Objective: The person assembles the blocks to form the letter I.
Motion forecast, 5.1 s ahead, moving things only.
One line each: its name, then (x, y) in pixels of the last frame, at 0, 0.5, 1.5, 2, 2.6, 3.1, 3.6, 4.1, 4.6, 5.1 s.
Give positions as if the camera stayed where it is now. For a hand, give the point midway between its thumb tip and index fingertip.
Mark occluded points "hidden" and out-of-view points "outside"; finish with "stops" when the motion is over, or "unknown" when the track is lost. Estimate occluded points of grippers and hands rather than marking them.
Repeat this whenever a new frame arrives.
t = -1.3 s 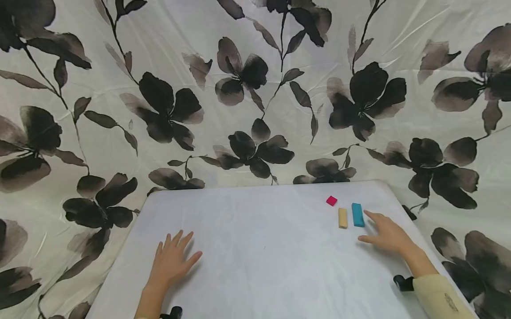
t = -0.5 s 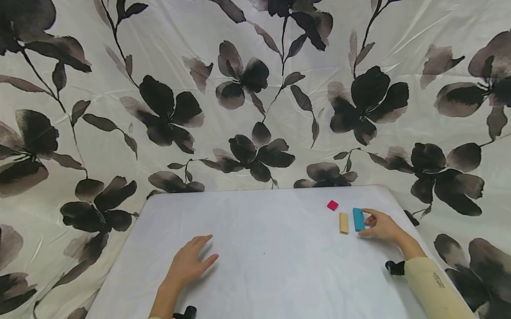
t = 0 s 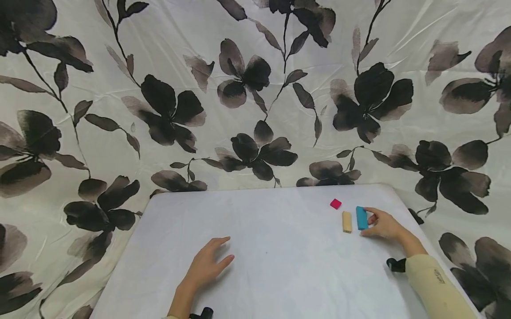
blue rectangular block: (362, 218) (362, 218) (362, 217) (353, 211) (327, 212) (306, 214) (290, 213) (278, 214) (267, 215) (258, 217)
left hand: (225, 246) (232, 246) (251, 240) (253, 238) (253, 235) (249, 230) (255, 224) (258, 221) (251, 216) (246, 214)
right hand: (353, 221) (354, 218) (353, 217) (344, 212) (318, 212) (298, 214) (283, 214) (271, 213) (261, 214) (252, 215)

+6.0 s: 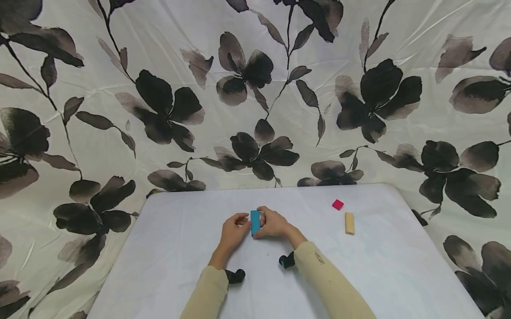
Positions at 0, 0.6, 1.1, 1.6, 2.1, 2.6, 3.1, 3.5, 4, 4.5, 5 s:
right hand: (248, 220) (247, 220) (247, 220) (248, 221) (248, 220) (249, 221) (250, 222) (261, 222) (293, 223) (332, 216) (344, 216)

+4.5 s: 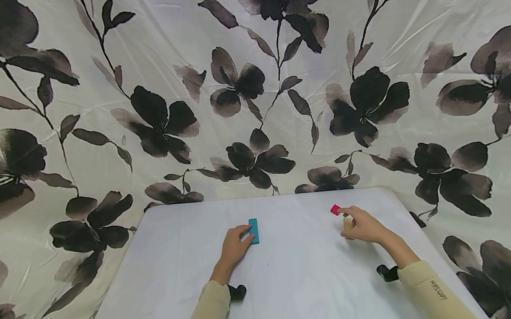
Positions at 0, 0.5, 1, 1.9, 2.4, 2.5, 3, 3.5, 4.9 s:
natural wood rectangular block: (348, 226) (348, 226) (348, 226) (348, 226) (348, 228) (348, 228) (344, 231) (330, 233) (281, 249)
right hand: (330, 222) (342, 221) (343, 228) (340, 227) (340, 228) (340, 228) (336, 230) (322, 232) (274, 248)

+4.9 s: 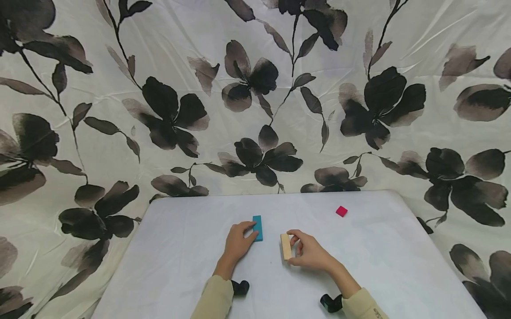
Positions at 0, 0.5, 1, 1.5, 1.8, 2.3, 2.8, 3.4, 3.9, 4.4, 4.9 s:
natural wood rectangular block: (286, 247) (271, 252) (265, 255) (261, 255) (260, 257) (260, 254) stops
right hand: (279, 246) (265, 250) (259, 253) (255, 253) stops

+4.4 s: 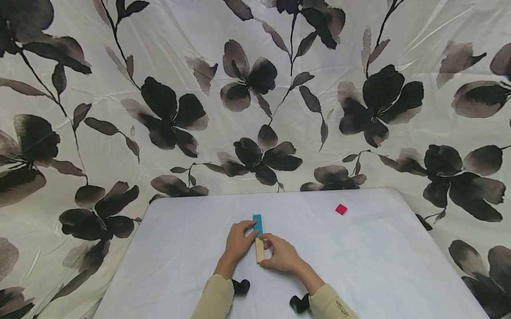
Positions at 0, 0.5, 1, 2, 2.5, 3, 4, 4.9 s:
right hand: (252, 249) (252, 250) (252, 250) (253, 251) (258, 246) (282, 234) (332, 206) (339, 208)

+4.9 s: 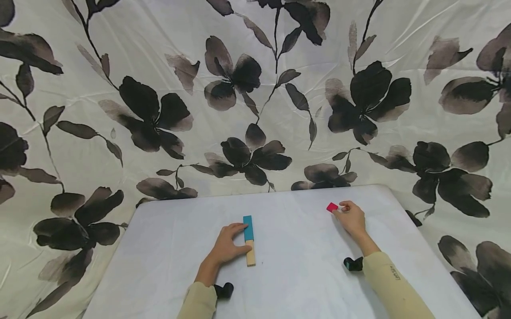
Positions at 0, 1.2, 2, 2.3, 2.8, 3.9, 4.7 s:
small red square block: (332, 208) (331, 209) (328, 208) (323, 206) (312, 202) (284, 198) (266, 201)
right hand: (329, 207) (327, 209) (322, 207) (318, 206) (307, 202) (278, 197) (261, 200)

